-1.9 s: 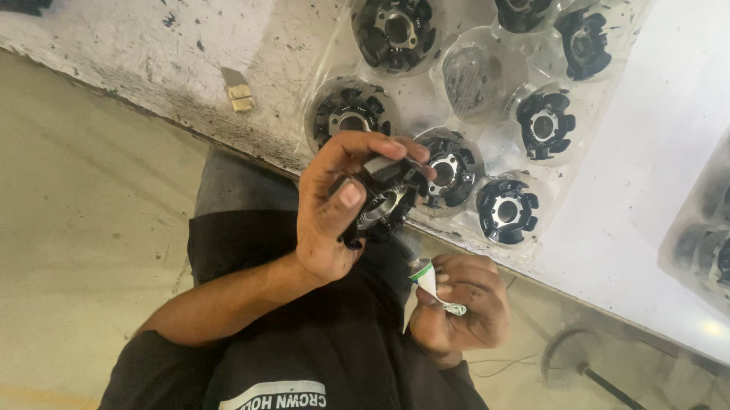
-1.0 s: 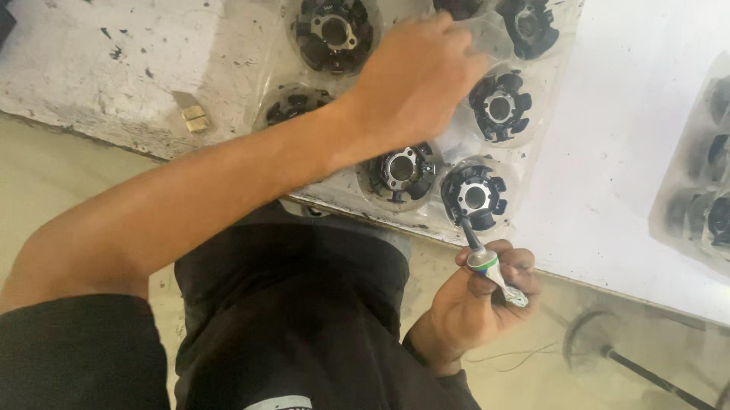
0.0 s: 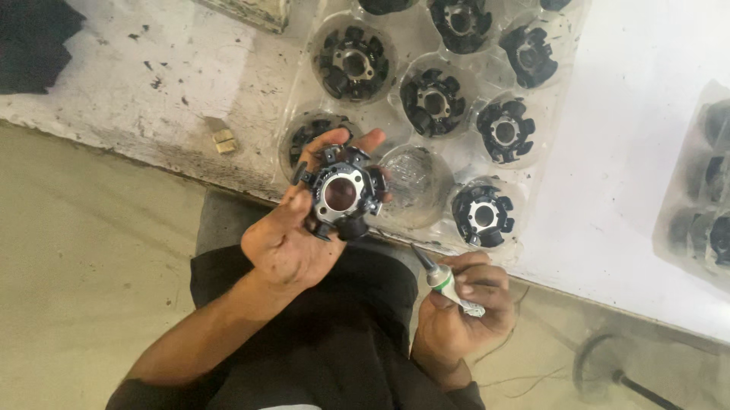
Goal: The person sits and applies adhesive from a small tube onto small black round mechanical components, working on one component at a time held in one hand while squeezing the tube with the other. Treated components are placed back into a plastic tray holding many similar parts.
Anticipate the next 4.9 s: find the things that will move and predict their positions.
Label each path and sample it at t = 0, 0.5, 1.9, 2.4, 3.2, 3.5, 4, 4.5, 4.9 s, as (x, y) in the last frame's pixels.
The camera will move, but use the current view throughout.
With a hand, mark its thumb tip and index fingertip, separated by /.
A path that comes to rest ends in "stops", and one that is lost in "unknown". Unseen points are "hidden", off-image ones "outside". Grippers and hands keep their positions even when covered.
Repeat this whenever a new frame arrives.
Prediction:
small white and green adhesive tube: (445, 284) (393, 292) (392, 274) (417, 291) (405, 301) (419, 297) (530, 298) (570, 307) (565, 299)
black round stator with metal hub: (340, 192) (343, 231) (343, 219) (353, 226) (357, 234) (361, 229) (418, 195) (413, 184) (413, 184)
black round stator with metal hub: (482, 215) (482, 215) (482, 215) (482, 215) (482, 215) (482, 215) (482, 215) (482, 215) (481, 241)
left hand: (316, 215)/(339, 137) (334, 257)/(354, 215) (288, 200)/(324, 179) (304, 206)/(345, 181) (312, 211)/(354, 196) (309, 199)/(359, 186) (426, 184)/(436, 173) (483, 246)/(468, 217) (511, 288)/(511, 244)
right hand: (436, 284)/(461, 293) (398, 286)/(415, 299) (389, 276)/(409, 284) (410, 278)/(434, 296) (402, 290)/(421, 304) (421, 295)/(440, 306) (540, 315)/(549, 311) (582, 328)/(591, 316) (576, 318)/(583, 308)

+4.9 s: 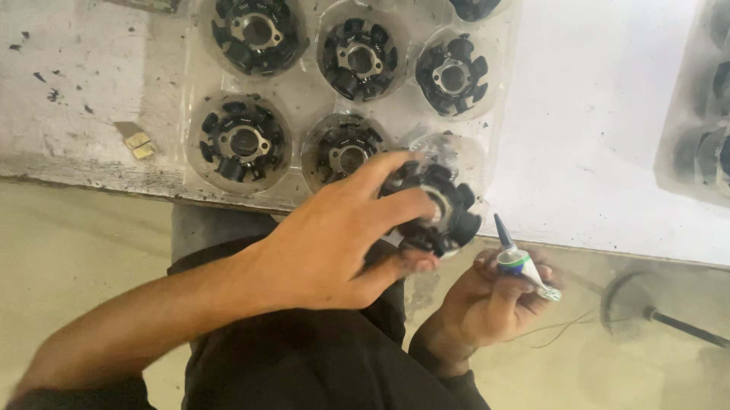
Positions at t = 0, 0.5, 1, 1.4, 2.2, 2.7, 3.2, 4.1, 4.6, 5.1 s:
small white and green adhesive tube: (518, 264) (458, 232) (437, 194) (409, 239) (339, 266) (310, 304) (306, 296) (315, 289) (346, 266) (318, 296)
black round stator with metal hub: (432, 208) (403, 244) (405, 242) (287, 201) (274, 234) (276, 241) (275, 241) (272, 224) stops
left hand: (421, 269)/(419, 216) (359, 216)/(366, 243) (376, 306)/(345, 188) (188, 218)/(265, 126) (217, 263)/(197, 214) (219, 275)/(203, 222) (217, 271)/(207, 219) (187, 224)/(208, 191) (174, 205)/(215, 175) (182, 207)/(223, 182)
right hand: (529, 285)/(540, 271) (474, 254)/(486, 225) (462, 213)/(447, 178) (416, 246)/(432, 230) (346, 279)/(358, 259) (302, 313)/(331, 309) (305, 288)/(316, 302) (313, 280)/(330, 297) (348, 277)/(377, 266) (312, 287)/(339, 308)

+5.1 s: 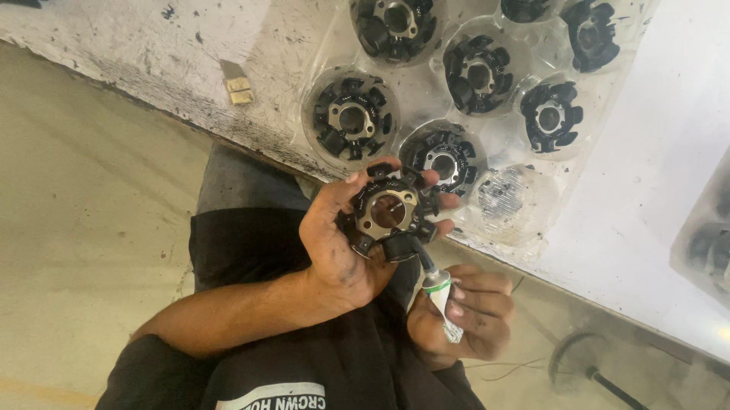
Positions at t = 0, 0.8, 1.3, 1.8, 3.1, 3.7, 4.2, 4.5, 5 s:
small white and green adhesive tube: (439, 293) (444, 294) (543, 308) (577, 309) (481, 287) (445, 286) (445, 281) (445, 280) (462, 280)
black round stator with metal hub: (389, 212) (393, 218) (429, 192) (531, 214) (513, 200) stops
black round stator with metal hub: (550, 117) (550, 117) (550, 117) (550, 117) (416, 196) (412, 217) (420, 207) (420, 201) (400, 202)
left hand: (354, 175)/(398, 163) (356, 173)/(407, 173) (423, 154)/(464, 156) (559, 210)/(565, 204) (444, 200)/(477, 155) (428, 229)/(453, 201) (424, 211)/(448, 190) (419, 206)/(443, 186) (369, 176)/(411, 153)
right hand: (436, 283)/(458, 308) (436, 283)/(460, 306) (553, 319)/(573, 311) (583, 318)/(601, 313) (465, 278)/(499, 311) (438, 274)/(464, 304) (444, 271)/(465, 298) (441, 271)/(465, 299) (464, 276)/(486, 298)

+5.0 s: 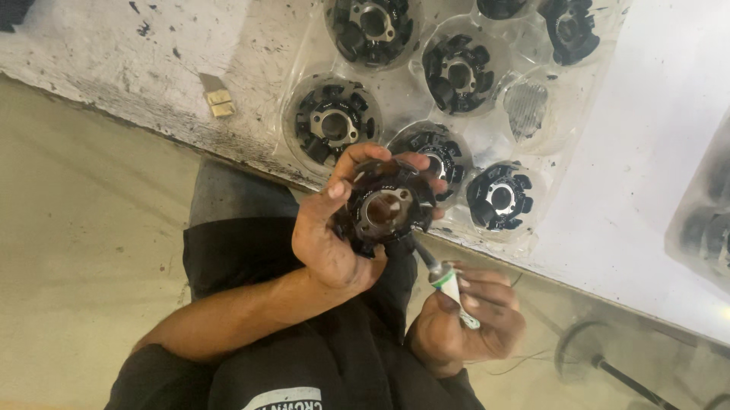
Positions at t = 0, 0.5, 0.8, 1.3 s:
small white and green adhesive tube: (447, 284) (442, 299) stops
black round stator with metal hub: (384, 207) (388, 217) (388, 220) (393, 221)
left hand: (343, 187)/(384, 161) (349, 195)/(393, 169) (350, 191)/(393, 172) (361, 185)/(406, 179)
right hand: (448, 280)/(472, 300) (435, 281)/(463, 316) (430, 284)/(457, 316) (435, 290)/(466, 316)

